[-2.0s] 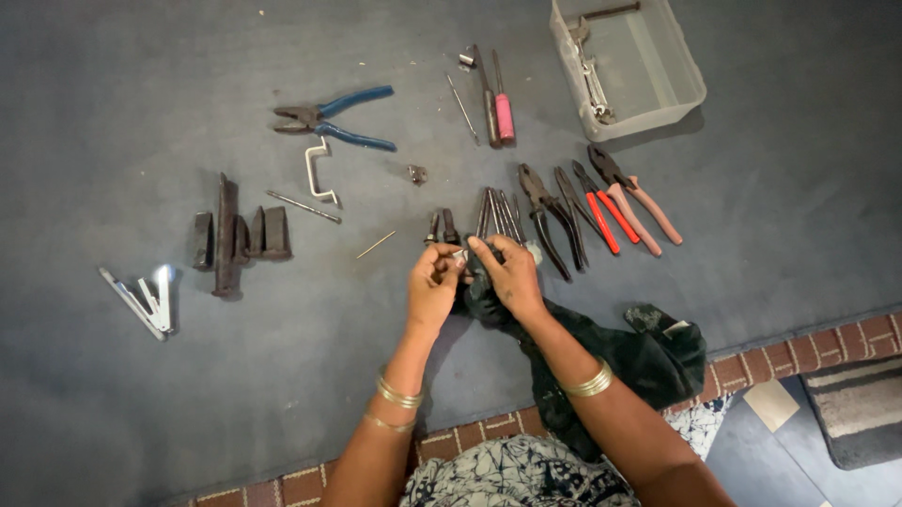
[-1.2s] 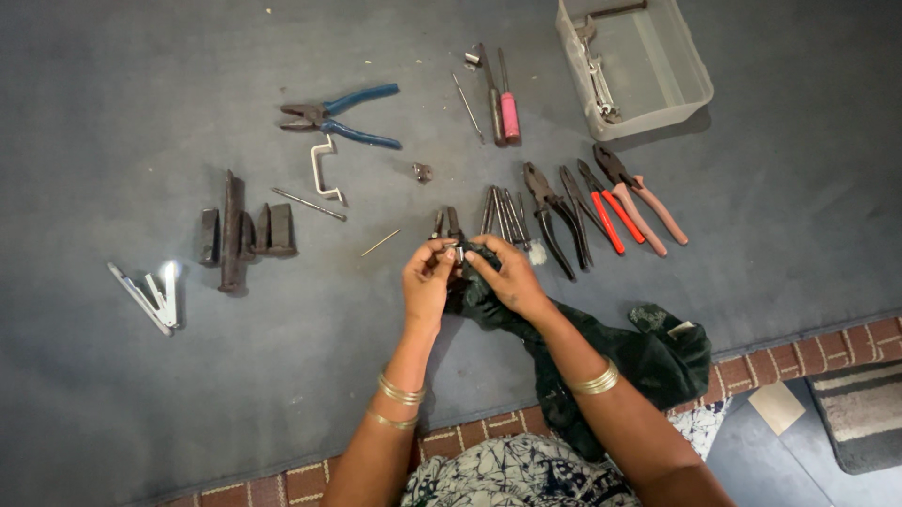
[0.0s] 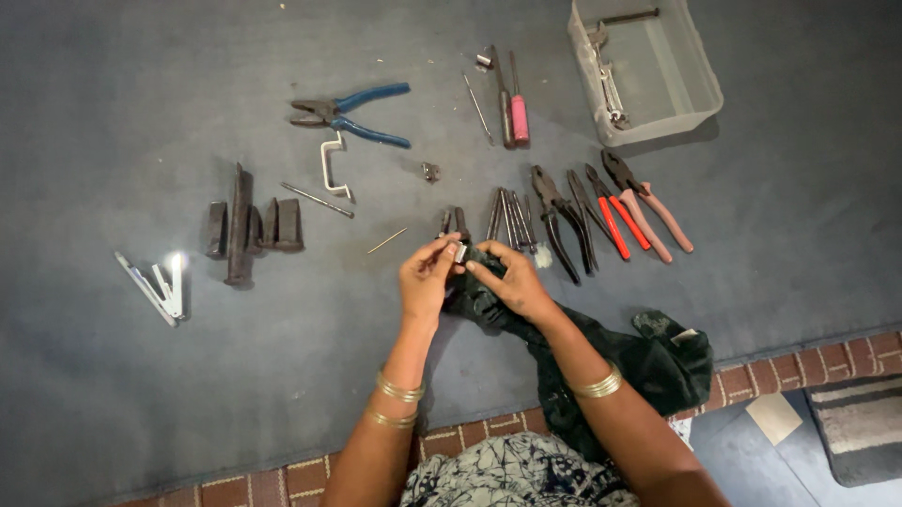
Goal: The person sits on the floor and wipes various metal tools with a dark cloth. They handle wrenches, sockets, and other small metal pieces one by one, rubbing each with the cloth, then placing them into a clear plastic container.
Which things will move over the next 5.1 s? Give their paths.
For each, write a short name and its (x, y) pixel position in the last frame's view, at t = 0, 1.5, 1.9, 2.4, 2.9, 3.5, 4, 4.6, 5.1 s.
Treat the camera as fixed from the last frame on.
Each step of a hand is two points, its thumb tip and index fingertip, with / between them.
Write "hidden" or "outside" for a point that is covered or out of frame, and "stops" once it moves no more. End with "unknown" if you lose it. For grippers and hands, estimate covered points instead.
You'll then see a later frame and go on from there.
dark green cloth: (606, 355) (566, 319) (552, 314) (551, 317) (558, 319) (592, 352) (602, 343) (610, 343) (608, 338)
small chrome socket: (461, 253) (601, 5) (595, 7) (592, 5) stops
pair of small chrome sockets: (483, 62) (483, 62) (483, 62) (483, 62) (476, 39) (463, 231) (433, 227) (457, 233) (478, 239)
left hand: (451, 246)/(455, 238) (475, 229)/(472, 235) (473, 231)/(472, 237) (472, 233)/(471, 237) (470, 232)/(469, 237) (467, 243)/(463, 226) (437, 230)/(434, 226) (467, 246)/(471, 230) (475, 249)/(470, 230)
right hand: (469, 266)/(470, 256) (607, 17)/(611, 11) (601, 11)/(609, 7) outside (470, 37)/(473, 31) (471, 230)/(467, 236) (457, 278)/(475, 243) (465, 267)/(479, 228) (491, 259)/(492, 237)

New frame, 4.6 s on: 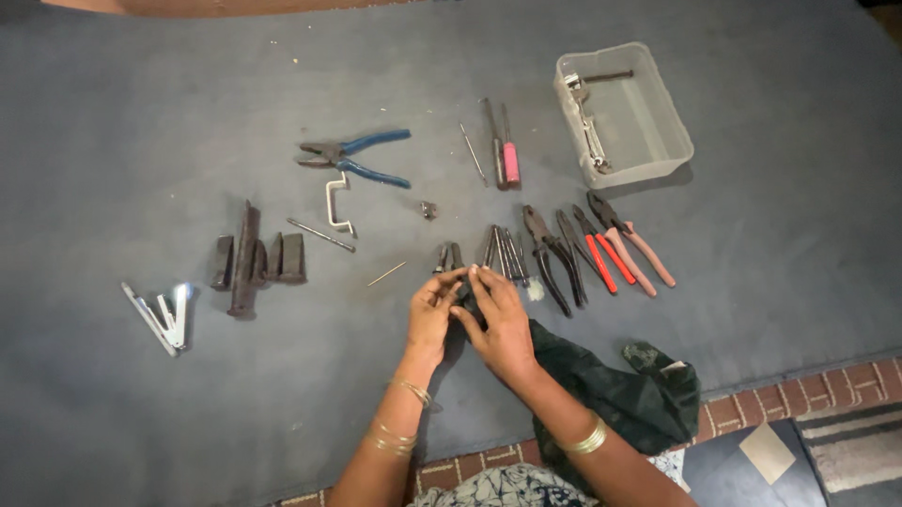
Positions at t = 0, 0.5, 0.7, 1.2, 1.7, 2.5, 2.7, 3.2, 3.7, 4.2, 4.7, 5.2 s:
pair of small chrome sockets: (452, 275) (472, 280) (475, 286) hidden hidden hidden (477, 299) (460, 289) (467, 292) (475, 295) (479, 296) (483, 293)
left hand: (461, 287)/(465, 272) (469, 290)/(465, 272) (474, 291)/(471, 268) (467, 284)/(472, 270) (469, 288)/(473, 274) (475, 293)/(479, 283) (476, 295)/(479, 283) (467, 287)/(467, 272) (464, 284)/(466, 270) (478, 294)/(478, 282) (481, 298)/(485, 287) (474, 291)/(471, 279)
right hand: (460, 308)/(473, 271) (485, 300)/(486, 279) (487, 300)/(483, 272) (476, 306)/(482, 266) (472, 295)/(476, 259) (476, 288)/(488, 277) (484, 280)/(491, 286) (488, 278)/(487, 270) (495, 281)/(509, 271) (484, 286)/(488, 278) (494, 278)/(501, 271) (476, 289)/(484, 266)

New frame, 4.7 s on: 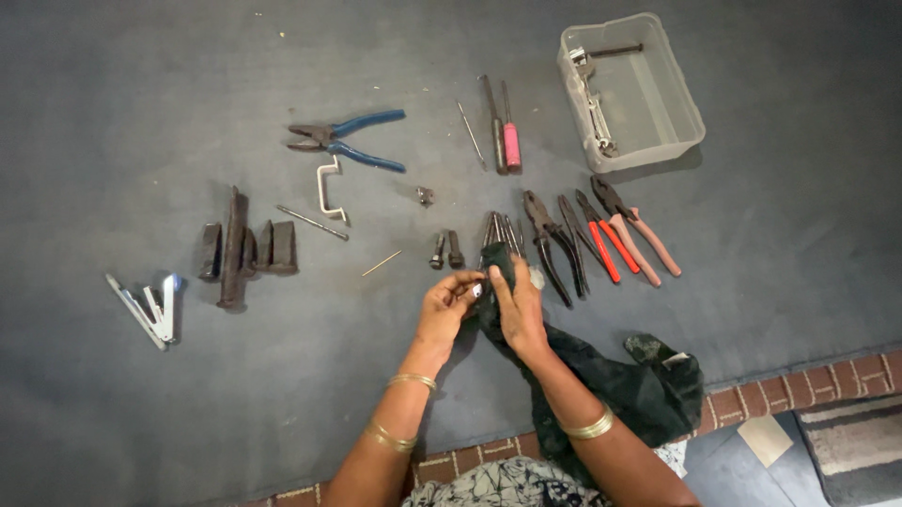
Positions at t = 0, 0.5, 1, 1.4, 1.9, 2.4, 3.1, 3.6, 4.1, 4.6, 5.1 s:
left hand: (478, 291)/(482, 280) (471, 285)/(467, 272) (473, 285)/(471, 278) (475, 286)/(479, 277) (466, 281)/(468, 276) (462, 278)/(466, 275) (458, 278)/(463, 277) (458, 279)/(462, 277) (466, 282)/(468, 279) (461, 280)/(463, 278) (457, 281)/(461, 280)
right hand: (491, 272)/(499, 264) (473, 284)/(480, 260) (488, 271)/(494, 275) (487, 271)/(489, 278) (492, 268)/(493, 283) (483, 282)/(475, 269) stops

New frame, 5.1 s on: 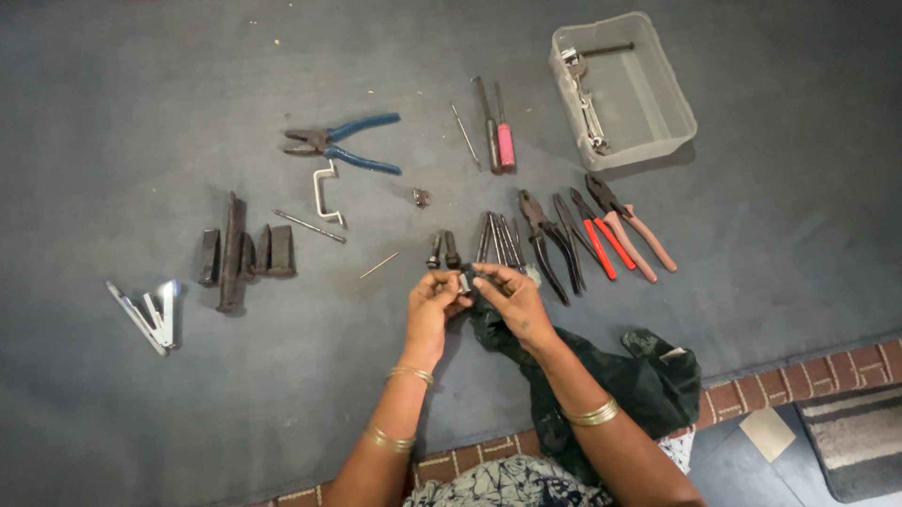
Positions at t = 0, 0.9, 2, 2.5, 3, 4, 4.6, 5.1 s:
left hand: (455, 280)/(458, 280) (464, 284)/(466, 276) (472, 292)/(465, 265) (476, 294)/(472, 274) (472, 288)/(472, 270) (472, 288)/(474, 273) (469, 287)/(472, 273) (477, 290)/(480, 279)

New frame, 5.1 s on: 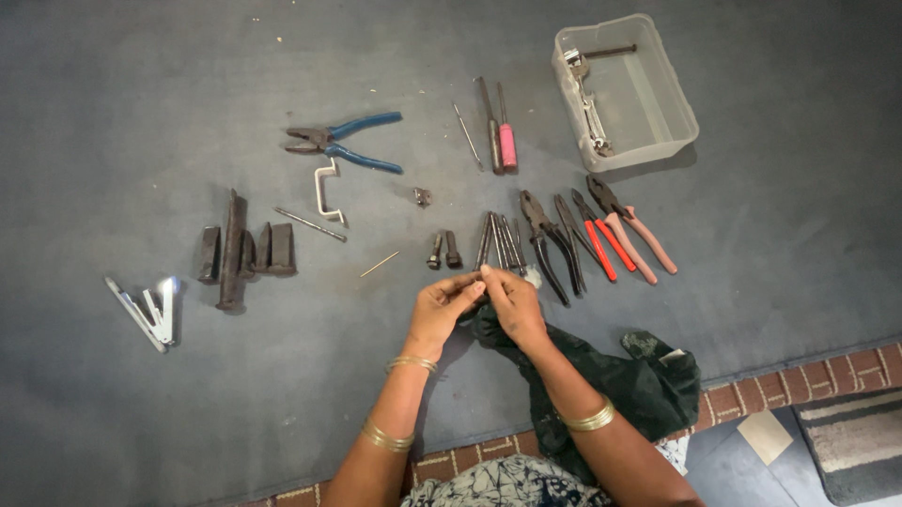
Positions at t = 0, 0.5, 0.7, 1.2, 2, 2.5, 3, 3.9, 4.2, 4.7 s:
pair of small chrome sockets: (477, 276) (477, 274) (480, 272) (480, 274) (466, 281) (468, 285) (444, 280) (464, 281) stops
left hand: (478, 288)/(482, 277) (472, 288)/(468, 262) (478, 291)/(473, 261) (483, 294)/(476, 263) (469, 287)/(469, 272) (473, 281)/(469, 284) (440, 268)/(447, 271) (464, 278)/(457, 284) (468, 282)/(470, 279) (462, 280)/(464, 285)
right hand: (486, 273)/(485, 279) (489, 272)/(484, 277) (492, 271)/(487, 276) (490, 274)/(492, 269) (486, 271)/(491, 271) (489, 273)/(483, 280) (476, 283)/(476, 268) (492, 273)/(491, 270) (508, 266)/(502, 259) (474, 288)/(472, 269)

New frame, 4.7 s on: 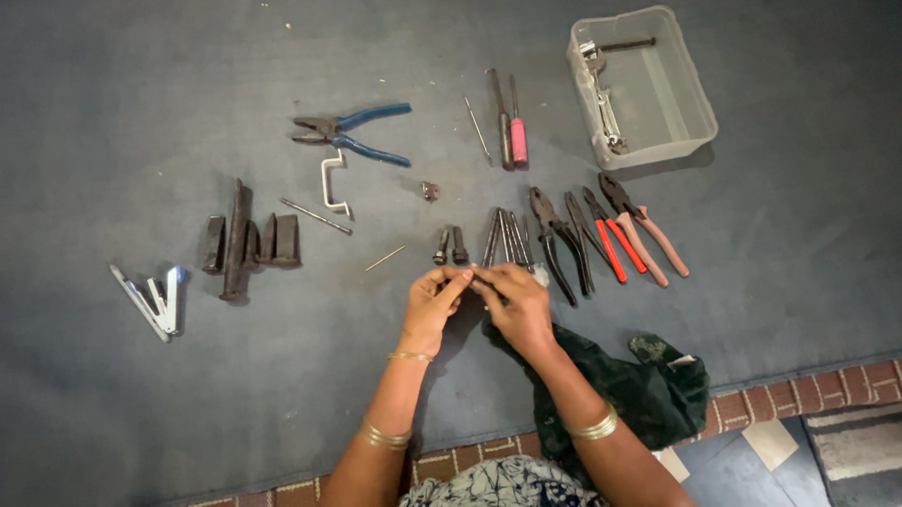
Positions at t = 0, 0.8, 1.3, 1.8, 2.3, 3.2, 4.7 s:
left hand: (466, 276)/(468, 281) (463, 277)/(466, 258) (468, 281)/(468, 261) (474, 282)/(473, 260) stops
right hand: (478, 285)/(476, 266) (483, 282)/(484, 272) stops

